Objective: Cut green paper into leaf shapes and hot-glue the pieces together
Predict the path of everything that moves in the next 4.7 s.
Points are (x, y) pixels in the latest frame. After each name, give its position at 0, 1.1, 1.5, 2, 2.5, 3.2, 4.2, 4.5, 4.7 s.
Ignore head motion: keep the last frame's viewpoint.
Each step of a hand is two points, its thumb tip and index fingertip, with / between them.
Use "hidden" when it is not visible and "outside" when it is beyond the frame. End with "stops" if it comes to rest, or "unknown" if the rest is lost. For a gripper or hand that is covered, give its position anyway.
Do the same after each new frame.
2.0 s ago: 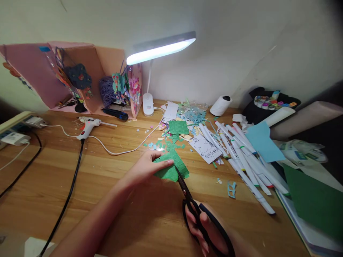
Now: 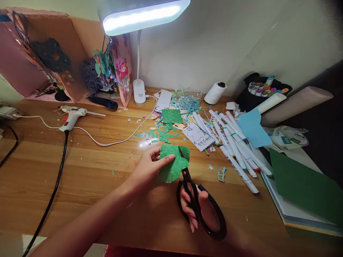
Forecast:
black scissors: (192, 191) (189, 193) (188, 194) (188, 194) (188, 195) (205, 170) (215, 150) stops
green paper leaf shape: (173, 162) (163, 164) (161, 168) (160, 165) (158, 168) (158, 164) (131, 160) (135, 171) (138, 176)
pointed green paper offcut: hidden hidden hidden hidden hidden hidden (163, 172) (177, 148) (177, 148)
left hand: (179, 156)/(176, 153) (170, 160)/(169, 159) (171, 166)/(165, 166) (170, 161)/(165, 163) (168, 165)/(162, 167) (167, 158)/(163, 162) (150, 146)/(147, 150) (149, 159)/(148, 154) (147, 161)/(144, 149)
right hand: (206, 194)/(184, 203) (202, 203)/(183, 207) (205, 200)/(182, 208) (199, 198)/(182, 208) (198, 200)/(183, 209) (202, 165)/(197, 181) (162, 178)/(164, 173) (185, 147)/(190, 143) (195, 146)/(197, 139)

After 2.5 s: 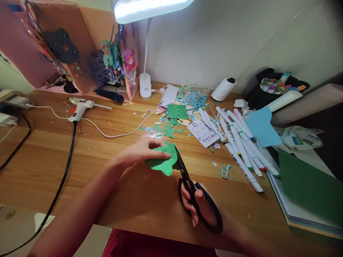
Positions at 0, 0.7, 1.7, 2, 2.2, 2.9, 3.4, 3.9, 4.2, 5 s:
black scissors: (190, 188) (209, 165) (220, 147) stops
green paper leaf shape: (164, 158) (164, 154) (137, 149) (140, 161) (143, 166) (148, 160) (148, 160) (160, 159) (158, 152) (158, 151)
white hot glue gun: (81, 108) (81, 108) (81, 108) (81, 108) (81, 108) (79, 110) (153, 137) (218, 152) (207, 167) (206, 173)
pointed green paper offcut: hidden hidden (166, 166) (180, 143) stops
left hand: (172, 157)/(166, 159) (171, 150)/(167, 154) (156, 139)/(151, 142) (153, 151)/(152, 147) (151, 153)/(148, 142) (83, 119)/(70, 126) (141, 162)/(133, 166) (168, 163)/(164, 160) (165, 162)/(161, 162) (160, 159)/(160, 163)
right hand: (201, 192)/(185, 200) (207, 159)/(200, 175) (165, 170)/(167, 166) (190, 141)/(195, 138) (200, 142)/(202, 134) (201, 154)/(192, 155) (171, 186)/(159, 169) (200, 163)/(193, 166) (191, 178)/(185, 175) (188, 185)/(185, 179)

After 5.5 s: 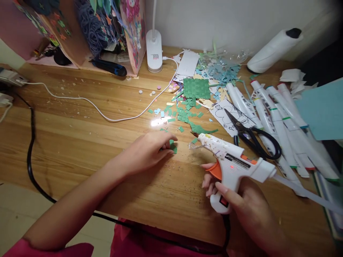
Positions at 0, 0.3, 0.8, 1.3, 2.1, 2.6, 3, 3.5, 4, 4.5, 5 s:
green paper leaf shape: (171, 146) (170, 149) (164, 144) (170, 153) (168, 141) (166, 142) (162, 141) stops
white hot glue gun: (232, 164) (231, 164) (234, 160) (230, 158) (235, 163) (234, 167) (230, 172) (217, 172) (204, 175) (198, 173) (195, 170)
left hand: (171, 151)/(176, 146) (171, 151)/(173, 151) (169, 154)/(162, 131) (178, 147)/(177, 135) (169, 151)/(165, 150) (161, 151)/(170, 143) (154, 154)/(153, 156) (155, 154)/(155, 158) (153, 152)/(155, 156) stops
right hand: (211, 179)/(202, 171) (211, 178)/(203, 171) (214, 173)/(204, 164) (203, 167)/(205, 154) (205, 175)/(206, 165) (208, 175)/(201, 175) (204, 179)/(199, 173) (201, 181)/(191, 176) (194, 186)/(186, 186) (189, 185)/(184, 188) (187, 181)/(187, 191)

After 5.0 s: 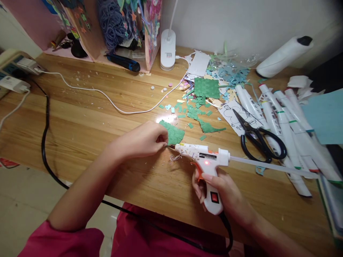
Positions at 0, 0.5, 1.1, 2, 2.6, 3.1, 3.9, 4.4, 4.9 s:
white hot glue gun: (207, 161) (207, 160) (208, 159) (211, 160) (218, 159) (220, 159) (221, 158) (238, 151) (239, 154)
left hand: (163, 143)/(165, 147) (163, 144)/(165, 148) (162, 143)/(164, 147) (165, 143)/(164, 147) (164, 143)/(165, 145) (162, 143)/(166, 144) (169, 126)/(167, 118) (164, 118)/(163, 120) (161, 142)/(163, 143)
right hand: (198, 171)/(196, 181) (198, 171)/(198, 188) (201, 168)/(191, 176) (205, 170)/(193, 172) (211, 169)/(198, 169) (211, 170)/(200, 169) (214, 167)/(202, 167) (230, 159)/(212, 158) (231, 163)/(213, 162)

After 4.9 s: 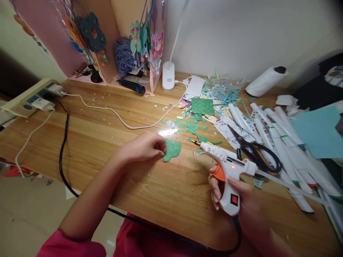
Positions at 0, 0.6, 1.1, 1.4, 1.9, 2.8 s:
left hand: (164, 155)/(165, 156) (166, 157)/(164, 158) (163, 158)/(165, 159) (164, 159)/(166, 161) (164, 159)/(165, 163) (172, 154)/(170, 155)

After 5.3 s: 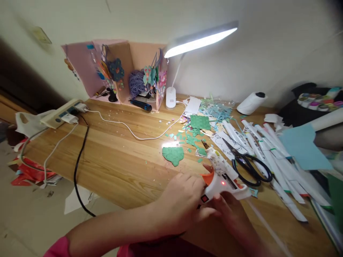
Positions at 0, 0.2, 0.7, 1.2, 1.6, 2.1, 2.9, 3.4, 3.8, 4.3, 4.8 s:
green paper leaf shape: (173, 155) (173, 155) (173, 155) (175, 154) (180, 155) (189, 165) (193, 168) (194, 171) (194, 173) (193, 170) (192, 171)
white hot glue gun: (222, 180) (206, 179) (100, 133) stops
left hand: (222, 216)/(204, 196) (193, 204)/(192, 198) (94, 143)/(94, 146) (178, 159)/(175, 147) (185, 157)/(179, 158) (197, 165)/(186, 167) (200, 165)/(192, 168) (200, 168)/(191, 170) stops
right hand: (209, 192)/(209, 198) (197, 206)/(189, 193) (190, 210)/(180, 202) (198, 193)/(193, 196) (202, 177)/(199, 175) (197, 179)/(197, 181) (204, 179)/(207, 189) (206, 181)/(208, 189) (206, 184)/(205, 194) (201, 185)/(202, 189) (201, 182)/(202, 187)

